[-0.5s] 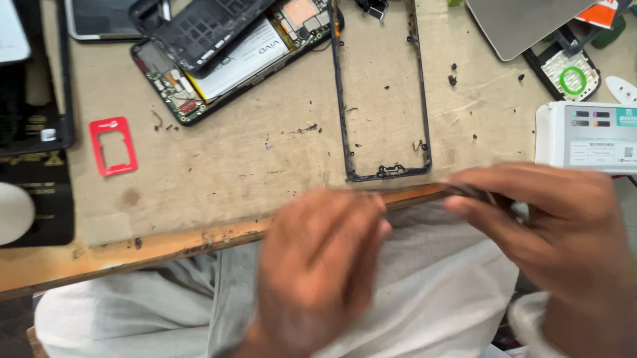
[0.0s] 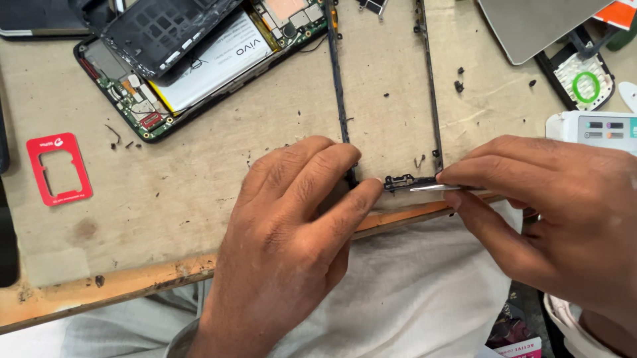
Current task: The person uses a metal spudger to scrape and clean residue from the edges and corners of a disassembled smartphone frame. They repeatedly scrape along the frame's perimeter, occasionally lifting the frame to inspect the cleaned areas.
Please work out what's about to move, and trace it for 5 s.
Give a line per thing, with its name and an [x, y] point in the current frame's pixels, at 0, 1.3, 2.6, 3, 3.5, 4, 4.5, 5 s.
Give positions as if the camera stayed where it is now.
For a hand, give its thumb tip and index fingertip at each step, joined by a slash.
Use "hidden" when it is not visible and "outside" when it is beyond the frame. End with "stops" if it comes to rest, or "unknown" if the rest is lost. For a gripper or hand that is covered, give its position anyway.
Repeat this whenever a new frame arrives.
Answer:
thin metal scraping tool: [453, 187] [426, 184] [450, 184] [437, 181] [422, 187] [428, 195] [435, 209] [429, 200]
left hand: [351, 213]/[367, 185] [358, 203]/[365, 186] [368, 195]/[367, 181] [358, 203]/[368, 186] [359, 199]/[364, 184] [363, 199]/[366, 185] stops
right hand: [453, 196]/[447, 178] [439, 196]/[433, 172] [443, 188]/[449, 172] [432, 187]/[434, 168] [421, 189]/[424, 177] [421, 199]/[436, 188] [415, 203]/[422, 189] [414, 197]/[421, 185]

